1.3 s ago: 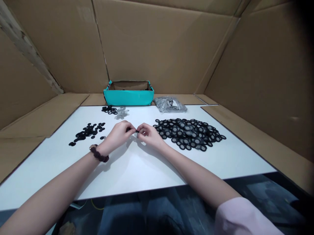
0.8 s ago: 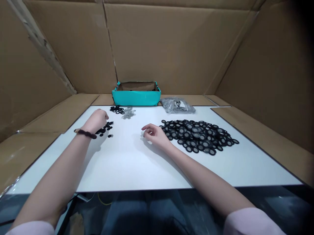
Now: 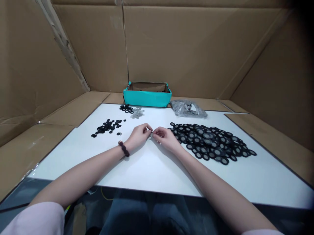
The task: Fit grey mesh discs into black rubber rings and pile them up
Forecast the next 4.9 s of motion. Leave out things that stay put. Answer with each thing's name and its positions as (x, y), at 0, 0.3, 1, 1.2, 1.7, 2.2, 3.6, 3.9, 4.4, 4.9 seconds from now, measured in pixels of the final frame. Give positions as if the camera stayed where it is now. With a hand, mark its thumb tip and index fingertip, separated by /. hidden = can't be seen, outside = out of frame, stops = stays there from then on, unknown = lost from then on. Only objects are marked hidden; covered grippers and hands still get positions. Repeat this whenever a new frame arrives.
left hand: (150, 131)/(152, 132) (152, 132)/(152, 133) (154, 135)/(151, 138) (154, 135)/(151, 141) (155, 135)/(149, 139) (155, 138)/(149, 140) (155, 129)/(152, 133) (155, 134)/(152, 139) (157, 132)/(154, 136) (156, 130)/(153, 134)
right hand: (153, 135)/(154, 135) (152, 136)/(153, 132) (153, 137)/(156, 137) (153, 137)/(155, 138) (154, 134)/(155, 136) (155, 139)/(155, 141) (155, 132)/(157, 133) (154, 137)/(156, 139) (157, 134)/(158, 136) (155, 132)/(156, 133)

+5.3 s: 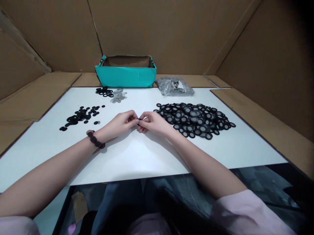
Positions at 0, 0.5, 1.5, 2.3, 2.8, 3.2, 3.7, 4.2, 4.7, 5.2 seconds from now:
black rubber ring: (139, 120) (138, 117) (139, 117) (138, 118) (138, 115) (138, 115) (138, 114) stops
grey mesh disc: (138, 118) (138, 119) (139, 118) (138, 119) (138, 115) (138, 115) (138, 114) stops
left hand: (138, 120)/(137, 124) (139, 117)/(136, 122) (138, 117)/(137, 121) (138, 117)/(136, 122) (139, 115)/(137, 121) (139, 115)/(137, 121) (138, 115)/(137, 111) (138, 115)/(139, 114) (136, 113)/(137, 109) (135, 114)/(135, 119)
right hand: (137, 124)/(140, 124) (139, 118)/(140, 121) (140, 118)/(141, 120) (139, 119)/(141, 121) (138, 114)/(139, 118) (138, 115)/(139, 118) (137, 116)/(139, 112) (136, 115)/(139, 112) (136, 116)/(139, 109) (139, 113)/(141, 112)

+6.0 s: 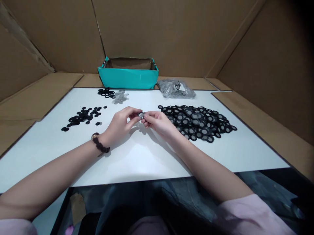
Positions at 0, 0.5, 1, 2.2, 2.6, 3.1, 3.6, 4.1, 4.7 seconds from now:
black rubber ring: (141, 115) (140, 113) (141, 117) (140, 116) (139, 114) (140, 116) (137, 116) (164, 107) hidden
grey mesh disc: (141, 115) (140, 113) (141, 117) (140, 116) (139, 114) (140, 116) (137, 116) (164, 107) hidden
left hand: (140, 118)/(142, 114) (139, 117)/(138, 114) (142, 120)/(137, 118) (140, 119)/(141, 114) (141, 120)/(138, 115) (141, 120)/(138, 113) (141, 120)/(138, 117) (96, 94)/(97, 93) (96, 93)/(98, 94)
right hand: (139, 115)/(143, 119) (140, 112)/(143, 119) (141, 116)/(143, 120) (140, 117)/(143, 114) (142, 114)/(142, 112) (141, 117)/(138, 110) (141, 117)/(139, 114) (166, 106)/(163, 107) (170, 105)/(167, 108)

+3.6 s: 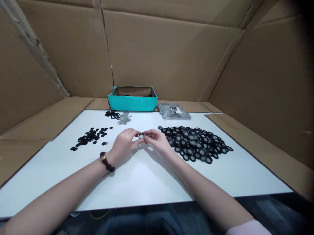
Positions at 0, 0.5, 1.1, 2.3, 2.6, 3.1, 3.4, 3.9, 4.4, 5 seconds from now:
black rubber ring: (141, 136) (165, 128) hidden hidden hidden hidden hidden hidden hidden hidden
grey mesh disc: (141, 136) (165, 128) hidden hidden hidden hidden hidden hidden hidden hidden
black rubber ring: hidden hidden hidden hidden hidden hidden (155, 155) (140, 135) (143, 136) (145, 137)
grey mesh disc: hidden hidden hidden hidden hidden hidden (140, 114) (145, 133) (143, 139) (144, 138)
left hand: (144, 141)/(142, 137) (105, 116)/(106, 115) (105, 115)/(107, 115) (167, 205)/(159, 188) (167, 201)/(158, 187) (168, 203)/(156, 188) (155, 161)/(154, 159) (141, 137)/(143, 132) (141, 137)/(146, 134) (144, 139)/(150, 138)
right hand: (144, 138)/(143, 135) (166, 128)/(164, 129) (170, 127)/(167, 129) (129, 121)/(130, 119) (128, 121)/(128, 119) (129, 117)/(128, 119) (141, 113)/(140, 117) (147, 134)/(143, 133) (141, 141)/(143, 140) (142, 140)/(147, 141)

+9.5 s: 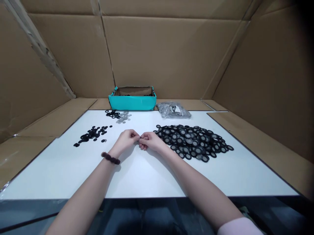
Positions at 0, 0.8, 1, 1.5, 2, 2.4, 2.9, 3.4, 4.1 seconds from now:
left hand: (140, 137)/(139, 140) (143, 133)/(141, 137) (141, 133)/(141, 132) (139, 135)/(141, 133) (142, 136)/(140, 138) (141, 134)/(140, 135) (141, 134)/(142, 134) (141, 135)/(141, 138) (143, 135)/(141, 138)
right hand: (138, 141)/(140, 141) (141, 135)/(142, 135) (141, 134)/(142, 135) (139, 137)/(141, 140) (140, 137)/(142, 138) (142, 135)/(142, 135) (140, 137)/(141, 139) (140, 139)/(141, 140) (143, 137)/(143, 140)

